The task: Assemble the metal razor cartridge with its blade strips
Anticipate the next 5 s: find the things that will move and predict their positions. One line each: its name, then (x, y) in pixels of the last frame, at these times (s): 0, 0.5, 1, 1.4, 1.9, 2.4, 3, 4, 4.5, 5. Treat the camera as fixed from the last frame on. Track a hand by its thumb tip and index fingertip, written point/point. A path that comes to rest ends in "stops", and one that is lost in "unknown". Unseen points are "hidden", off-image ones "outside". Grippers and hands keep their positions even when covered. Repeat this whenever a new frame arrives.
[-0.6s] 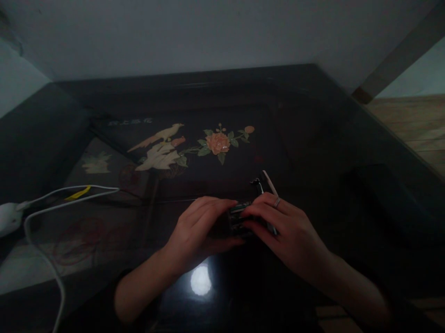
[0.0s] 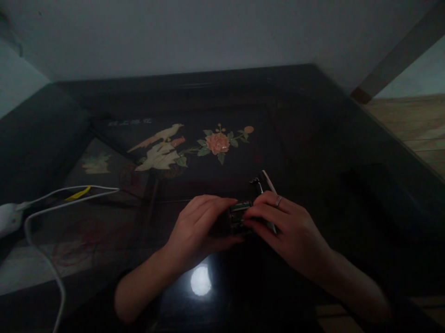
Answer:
razor cartridge with green strip: (238, 220) (242, 222) (240, 221) (240, 221) (241, 223) (248, 247) (242, 224) (238, 221) (262, 196) (256, 199)
left hand: (241, 235)/(238, 205) (234, 229)/(236, 201) (232, 227)/(237, 203) (230, 225)/(234, 203) (240, 232)/(245, 210) (246, 262)/(257, 237) (244, 245)/(245, 218) (239, 231)/(234, 213) (230, 222)/(234, 200) (230, 222)/(240, 210)
right hand: (248, 214)/(244, 220) (261, 200)/(259, 206) (260, 201)/(256, 207) (259, 203)/(256, 206) (251, 218)/(249, 223) (253, 243)/(249, 247) (248, 220)/(249, 221) (240, 220)/(240, 226) (264, 192)/(265, 199) (260, 201)/(259, 206)

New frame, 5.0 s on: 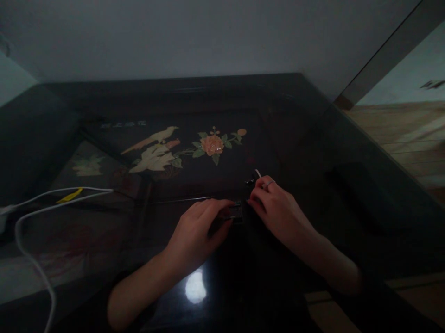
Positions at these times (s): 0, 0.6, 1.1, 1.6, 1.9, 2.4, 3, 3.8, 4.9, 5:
silver razor handle: (251, 183) (248, 189) (248, 211) (220, 204) (223, 209) (226, 221) (205, 216) (215, 217) (222, 197) (226, 202)
razor cartridge with green strip: (249, 197) (245, 200) (234, 203) (245, 216) (243, 233) (247, 238) (235, 224) (236, 221) (254, 198) (254, 199)
left hand: (224, 218)/(234, 206) (223, 217)/(233, 210) (253, 231)/(244, 195) (231, 218)/(231, 211) (234, 224)/(244, 220) (247, 252)/(248, 234) (242, 240)/(233, 212) (240, 233)/(239, 209) (222, 207)/(236, 217) (224, 213)/(234, 223)
right hand: (252, 199)/(251, 203) (254, 203)/(252, 207) (248, 206)/(250, 212) (246, 214)/(249, 217) (247, 232)/(246, 237) (247, 240)/(241, 232) (227, 240)/(225, 203) (232, 233)/(223, 204) (247, 211)/(244, 189) (250, 211)/(244, 189)

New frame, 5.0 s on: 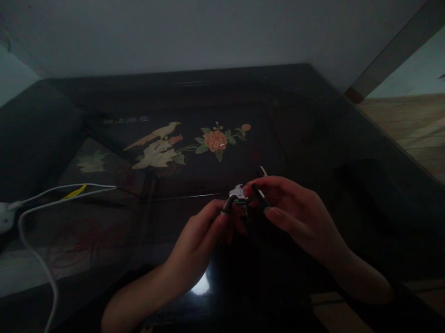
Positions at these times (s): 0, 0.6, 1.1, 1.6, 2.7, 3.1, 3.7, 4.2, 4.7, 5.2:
silver razor handle: (231, 201) (242, 211) stops
razor cartridge with green strip: (260, 197) (262, 203) (261, 206) (260, 203) (259, 206) stops
left hand: (230, 212)/(239, 222) (233, 224)/(242, 223) (232, 224)/(242, 221) (233, 224)/(243, 221) (232, 223)/(244, 217) (232, 224)/(245, 215) (231, 224)/(245, 215) (232, 224)/(243, 221) (230, 225)/(241, 224) (232, 224)/(243, 226)
right hand: (258, 211)/(252, 188) (263, 223)/(251, 190) (258, 227)/(250, 190) (255, 226)/(250, 189) (255, 224)/(250, 193) (252, 226)/(254, 193) (252, 231)/(254, 193) (253, 234)/(254, 196) (253, 231)/(251, 192) (253, 224)/(251, 196)

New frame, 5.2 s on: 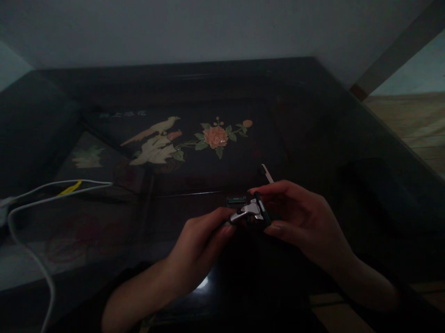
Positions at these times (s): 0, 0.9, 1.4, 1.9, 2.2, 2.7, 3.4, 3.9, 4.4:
silver razor handle: (244, 212) (246, 219) (245, 219) (248, 212) (239, 204) (228, 213) (245, 237) (346, 201) (337, 213)
razor cartridge with green strip: (264, 209) (266, 217) (265, 216) (267, 208) (257, 199) (204, 179) (224, 195) (291, 143) (294, 173)
left hand: (232, 225)/(243, 226) (236, 231)/(245, 232) (236, 231)/(243, 233) (236, 227)/(242, 219) (235, 216)/(242, 214) (226, 204)/(235, 201) (239, 222)/(247, 206) (234, 212)/(239, 204) (242, 222)/(244, 212)
right hand: (255, 227)/(253, 196) (261, 241)/(258, 203) (261, 242)/(260, 204) (259, 229)/(261, 198) (278, 206)/(257, 187) (247, 214)/(245, 216) (234, 235)/(233, 226) (289, 190)/(286, 179) (306, 203)/(301, 192)

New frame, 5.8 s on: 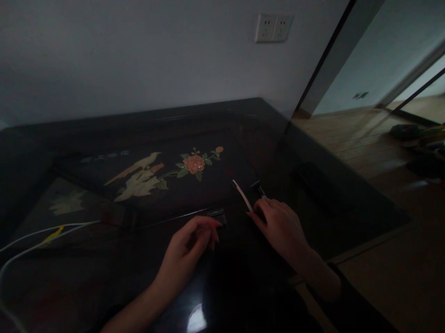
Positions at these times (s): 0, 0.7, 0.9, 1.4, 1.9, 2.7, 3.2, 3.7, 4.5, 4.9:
pale pink toothbrush: (248, 204) (250, 203) (250, 204) (251, 205) (238, 192) stops
left hand: (213, 226)/(219, 228) (212, 228)/(220, 232) (212, 228)/(220, 232) (211, 228)/(220, 232) (198, 213)/(205, 208) (212, 232)/(212, 212) (211, 234)/(210, 212) (213, 237)/(208, 210) (215, 235)/(211, 210) (215, 232)/(207, 206)
right hand: (252, 211)/(256, 214) (254, 211)/(252, 209) (255, 211)/(252, 210) (252, 212)/(252, 211) (268, 198)/(268, 198) (221, 208)/(218, 210) (217, 209)/(215, 210) (219, 209)/(215, 213) (218, 209)/(216, 213) (217, 211)/(218, 209)

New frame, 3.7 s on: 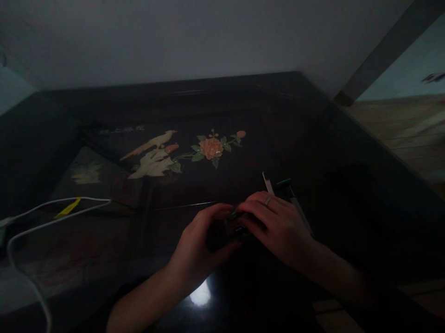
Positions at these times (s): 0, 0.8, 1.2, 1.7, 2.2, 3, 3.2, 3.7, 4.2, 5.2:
clear plastic cartridge case: (236, 226) (235, 225) (235, 218) (229, 210) (228, 213) (226, 211) (227, 211) (228, 209) (231, 212) (224, 218)
razor cartridge with green strip: (235, 216) (233, 215) (238, 213) (232, 218) (228, 219) (228, 217) (228, 217) (223, 211) (225, 210) (227, 221)
left hand: (230, 239)/(227, 209) (232, 238)/(231, 209) (234, 237)/(228, 205) (227, 230)/(220, 201) (221, 219)/(224, 220) (221, 218)/(224, 219) (220, 218)/(224, 222) (213, 212)/(216, 219) (217, 215)/(219, 222) (220, 219)/(221, 226)
right hand: (242, 211)/(236, 214) (241, 212)/(237, 216) (241, 216)/(243, 214) (232, 225)/(237, 217) (230, 227)/(232, 220) (230, 224)/(230, 217) (230, 224)/(230, 218) (230, 227)/(225, 210) (234, 228)/(227, 210) (231, 230)/(220, 208)

